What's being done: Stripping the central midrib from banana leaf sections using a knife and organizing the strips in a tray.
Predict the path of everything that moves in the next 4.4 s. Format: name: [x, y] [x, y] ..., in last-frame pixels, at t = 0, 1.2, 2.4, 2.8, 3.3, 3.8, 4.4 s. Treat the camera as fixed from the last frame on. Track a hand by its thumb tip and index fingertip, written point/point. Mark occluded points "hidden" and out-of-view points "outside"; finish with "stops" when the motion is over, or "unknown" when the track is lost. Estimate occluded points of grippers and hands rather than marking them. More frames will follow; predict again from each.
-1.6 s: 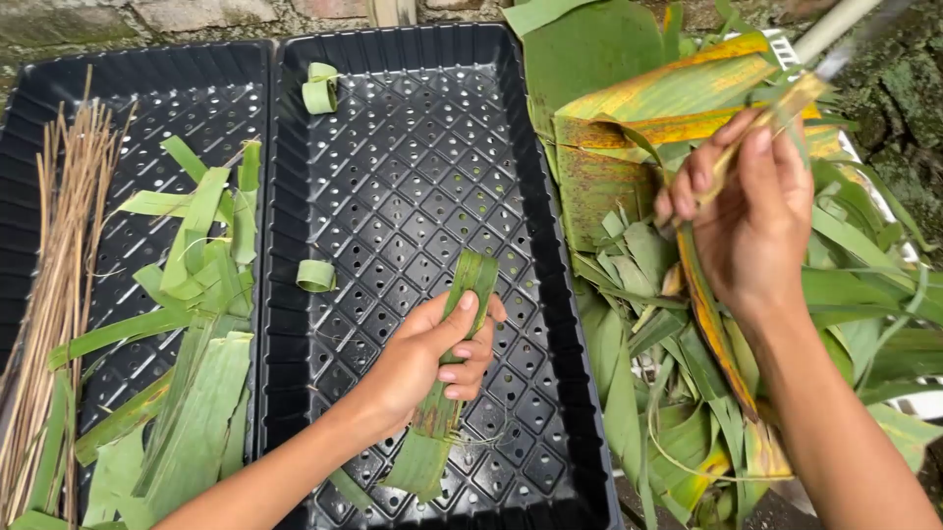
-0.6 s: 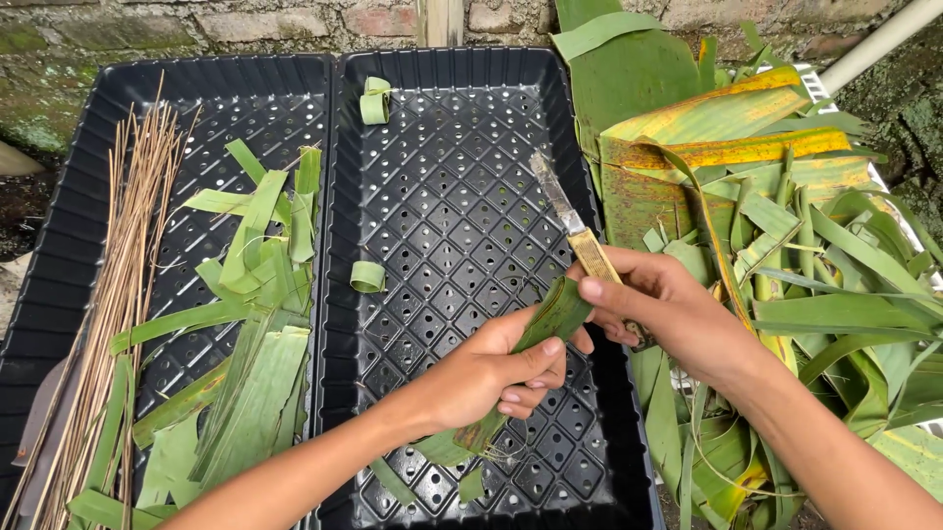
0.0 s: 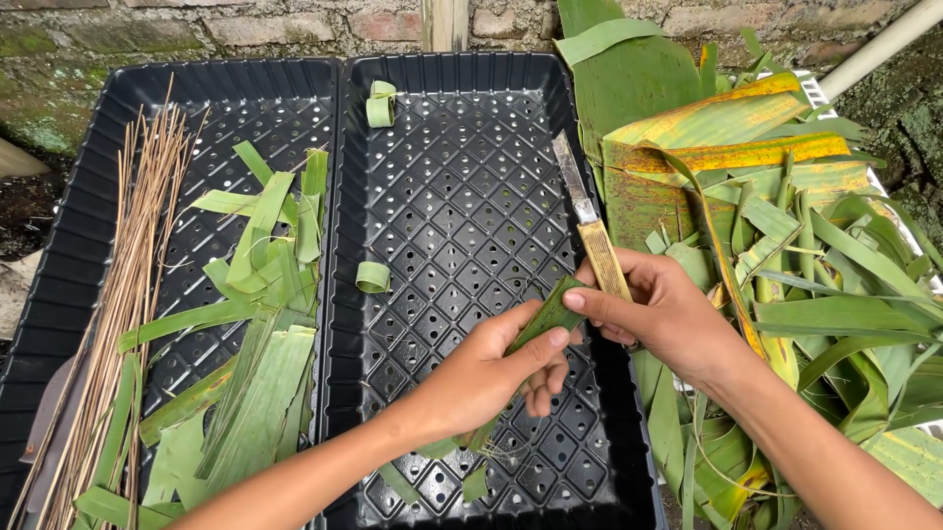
yellow utility knife: [592, 231] [636, 305] [550, 353] [566, 359] [542, 371] [544, 360] [527, 370]
folded bundle of green leaf strips: [528, 350] [485, 341] [452, 433] [447, 434] [450, 432] [453, 431] [466, 434]
left hand: [565, 334]/[579, 342] [504, 314]/[518, 347] [453, 427]/[480, 449] [449, 436]/[476, 456] [455, 433]/[477, 462] [456, 434]/[469, 467] [468, 442]/[476, 477]
right hand: [566, 300]/[582, 302] [635, 320]/[666, 308] [535, 369]/[568, 332] [578, 368]/[590, 363] [547, 380]/[549, 355] [562, 380]/[547, 334] [557, 373]/[550, 339]

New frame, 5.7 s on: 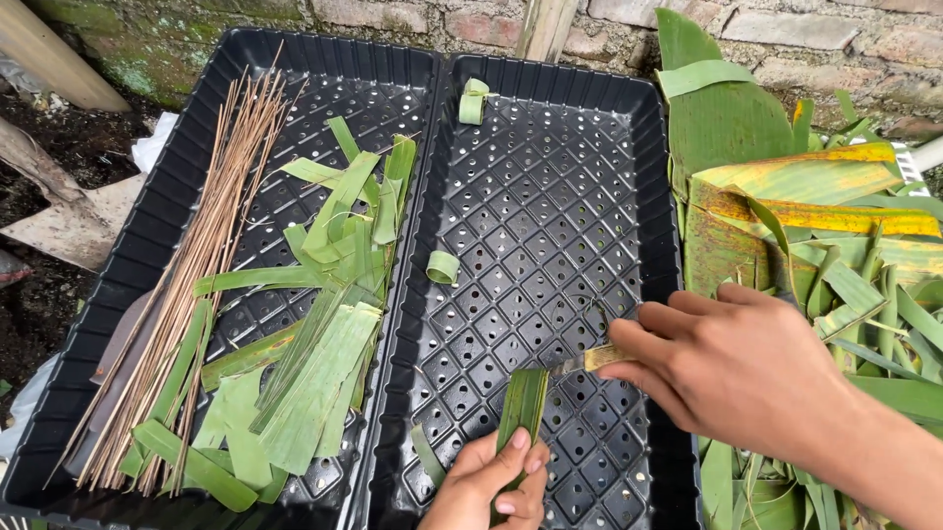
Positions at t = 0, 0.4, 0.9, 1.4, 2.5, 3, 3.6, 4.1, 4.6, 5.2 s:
yellow utility knife: [611, 355] [609, 347] [642, 317] [664, 415] [883, 292] [661, 372] [724, 326] [703, 344] [787, 316] [710, 372]
folded bundle of green leaf strips: [520, 424] [505, 419] [504, 443] [559, 512] [551, 422] [588, 379] [623, 283] [616, 282] [641, 344] [592, 375]
left hand: [529, 433]/[530, 469] [510, 429]/[505, 465] [503, 474]/[505, 510] outside [523, 458]/[531, 438] [594, 390]/[559, 393] [651, 287]/[649, 263] [637, 254]/[668, 220] [663, 349]/[684, 331] [651, 314]/[654, 353]
right hand: [603, 370]/[648, 354] [602, 361]/[650, 345] [656, 338]/[680, 339] [692, 437]/[652, 406] [873, 335]/[873, 326] [613, 388]/[613, 393] [665, 345]/[669, 335] [660, 373]/[646, 362] [684, 319]/[742, 371] [652, 345]/[647, 298]

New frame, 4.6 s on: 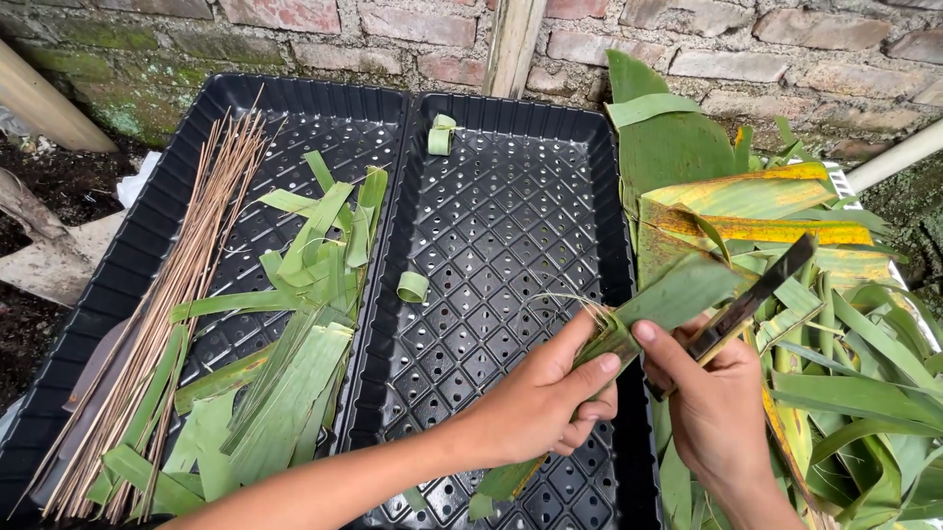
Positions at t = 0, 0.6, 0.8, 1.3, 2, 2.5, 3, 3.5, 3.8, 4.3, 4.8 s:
yellow utility knife: [729, 324] [664, 380] [695, 361] [674, 364] [667, 382] [632, 355] [631, 329] [836, 266] [675, 350] [687, 385] [806, 324]
folded bundle of green leaf strips: [601, 356] [555, 387] [541, 385] [531, 378] [533, 379] [536, 385] [540, 383] [500, 373] [579, 366] [604, 369] [538, 391]
left hand: [617, 358]/[638, 342] [604, 326]/[612, 363] [591, 330]/[587, 357] [569, 316]/[611, 298] [554, 311]/[596, 302] [585, 334]/[592, 338] [580, 339]/[590, 355] [550, 368]/[535, 333] [627, 381]/[631, 373] [667, 386]/[666, 383] [609, 371]/[630, 377]
right hand: [641, 332]/[694, 377] [612, 357]/[603, 312] [643, 360]/[616, 315] [709, 359]/[713, 372] [682, 356]/[713, 375] [628, 360]/[658, 341] [621, 335]/[667, 348] [800, 284]/[785, 313] [625, 361]/[614, 316] [670, 370]/[655, 353] [761, 341]/[774, 343]

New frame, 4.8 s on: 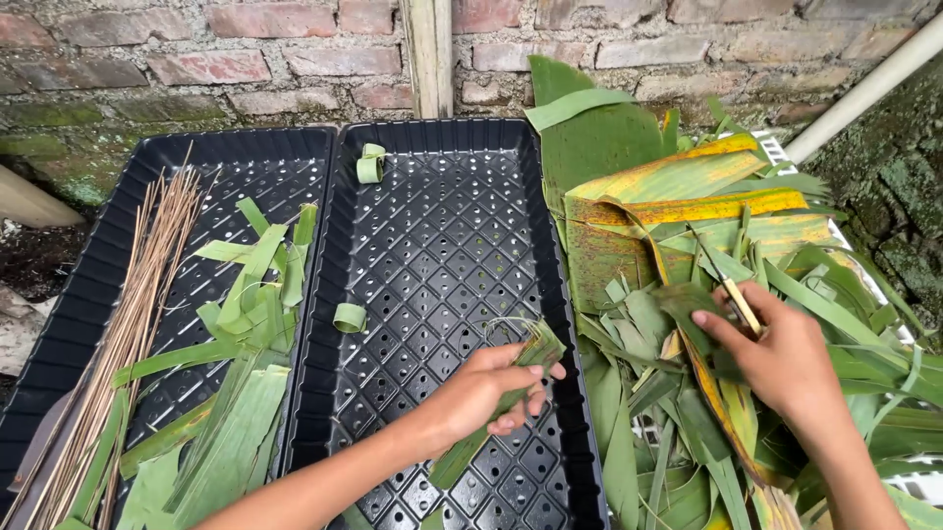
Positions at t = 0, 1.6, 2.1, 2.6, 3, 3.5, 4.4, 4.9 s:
yellow utility knife: [735, 297] [505, 404] [513, 388] stops
folded bundle of green leaf strips: [501, 400] [237, 442] [248, 421] stops
large green banana leaf section: [597, 143] [597, 143] [597, 143] [597, 143] [628, 137] [592, 135] [434, 213] [368, 295]
short dark green leaf piece: [687, 309] hidden hidden [733, 343] stops
left hand: [539, 375]/[564, 377] [204, 446]/[197, 402] outside [512, 370]/[499, 375] [593, 172]/[563, 179] [579, 158]/[557, 169] [408, 254]/[382, 286] [362, 390]/[337, 424]
right hand: [697, 321]/[712, 320] [507, 411]/[522, 380] unknown

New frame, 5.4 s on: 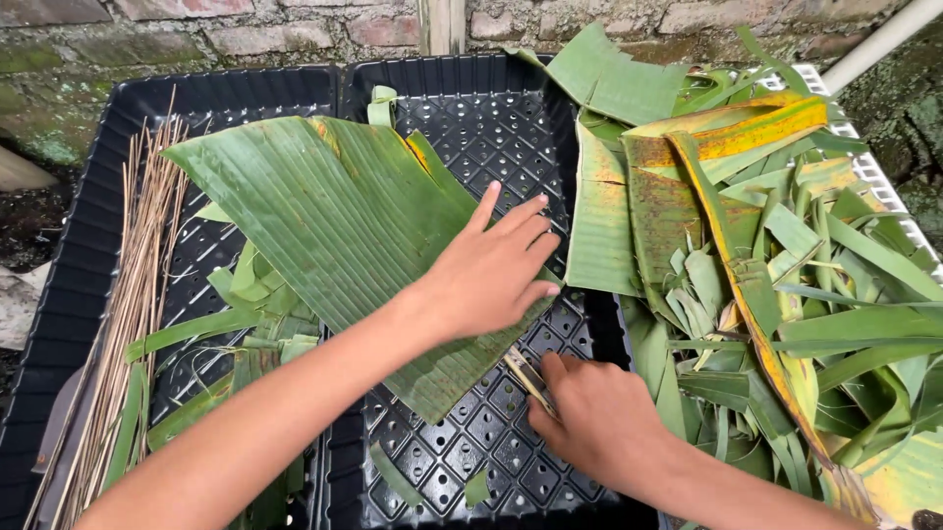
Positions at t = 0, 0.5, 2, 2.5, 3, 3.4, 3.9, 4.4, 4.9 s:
yellow utility knife: [528, 375] [656, 341] [584, 331] [519, 336] stops
large green banana leaf section: [361, 243] [373, 248] [340, 123] [362, 180] [395, 267] [462, 398] [461, 389] [448, 403] [436, 410]
left hand: [555, 292]/[548, 245] [568, 328]/[550, 273] [90, 84]/[112, 96] unknown
right hand: [533, 399]/[558, 390] [680, 382]/[704, 411] [631, 367]/[617, 350] [528, 300]/[550, 181] [552, 308]/[533, 296] [538, 402]/[557, 424] [551, 340]/[580, 362] [530, 316]/[517, 305] [541, 288]/[556, 293]

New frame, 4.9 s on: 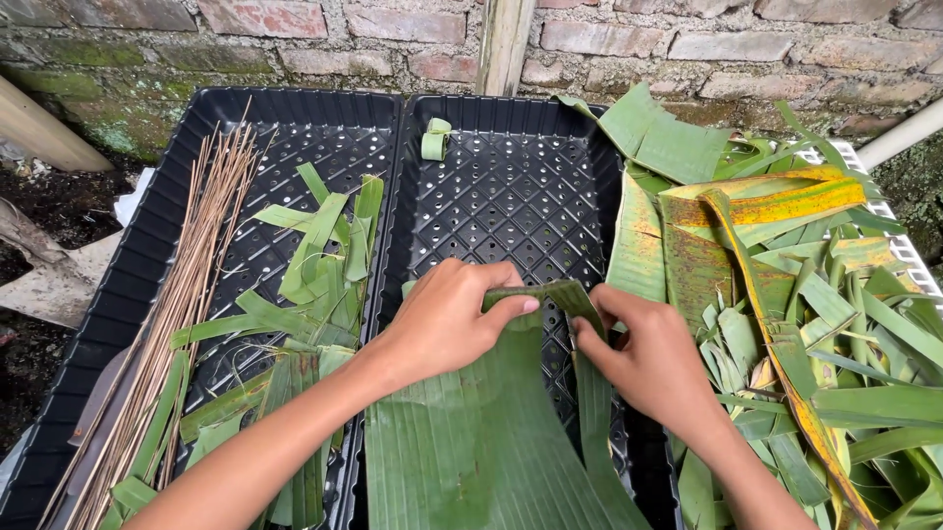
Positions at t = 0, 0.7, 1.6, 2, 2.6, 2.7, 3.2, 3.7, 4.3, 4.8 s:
large green banana leaf section: [471, 434] [474, 429] [506, 406] [504, 377] [509, 375] [512, 375] [493, 361] [490, 336] stops
long green leaf strip: [594, 390] [624, 384] [722, 416] [655, 359] [620, 345] [638, 338] [634, 331] [625, 345] [638, 359] [601, 465]
left hand: [521, 303]/[512, 317] [530, 278]/[526, 291] [498, 203]/[479, 222] [604, 407]/[616, 361] [585, 313]/[608, 320] [580, 321]/[603, 323] [567, 333]/[560, 335] [586, 414]/[602, 392] [572, 443]/[577, 432] [568, 324]/[614, 365]
right hand: [583, 327]/[596, 333] [588, 325]/[595, 354] [762, 336]/[736, 367] [702, 251]/[671, 269] [580, 362]/[611, 351] [607, 360]/[623, 349] [639, 346]/[648, 370] [651, 350]/[656, 345] [633, 391]/[619, 398] [594, 519]/[601, 529]

